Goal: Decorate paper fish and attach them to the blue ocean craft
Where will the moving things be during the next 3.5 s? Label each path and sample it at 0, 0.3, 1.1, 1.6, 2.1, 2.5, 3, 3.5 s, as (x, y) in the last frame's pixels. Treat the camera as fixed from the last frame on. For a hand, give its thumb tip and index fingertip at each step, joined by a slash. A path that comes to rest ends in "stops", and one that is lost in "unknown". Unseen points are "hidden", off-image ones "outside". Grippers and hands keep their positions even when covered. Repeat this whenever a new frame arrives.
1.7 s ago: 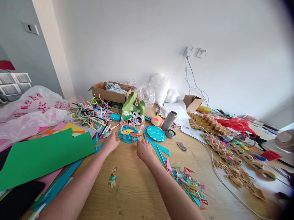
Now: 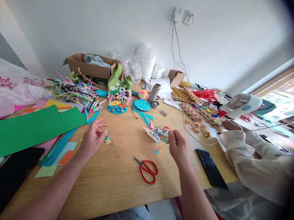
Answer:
white glue bottle: (152, 134) (152, 134) (152, 134) (152, 134) (151, 135) (157, 130) (143, 116) (132, 112)
left hand: (108, 130)/(104, 120) (106, 133)/(103, 122) (102, 135)/(101, 125) (103, 136)/(103, 126) (102, 135)/(102, 126) (103, 136)/(103, 127) (104, 136)/(104, 127) (104, 137)/(105, 127)
right hand: (170, 131)/(170, 140) (170, 145)/(171, 156) (169, 153)/(168, 156) (165, 145)/(163, 146) (153, 139)/(153, 133) (156, 133)/(157, 129) (144, 120)/(146, 117) (133, 115)/(135, 114)

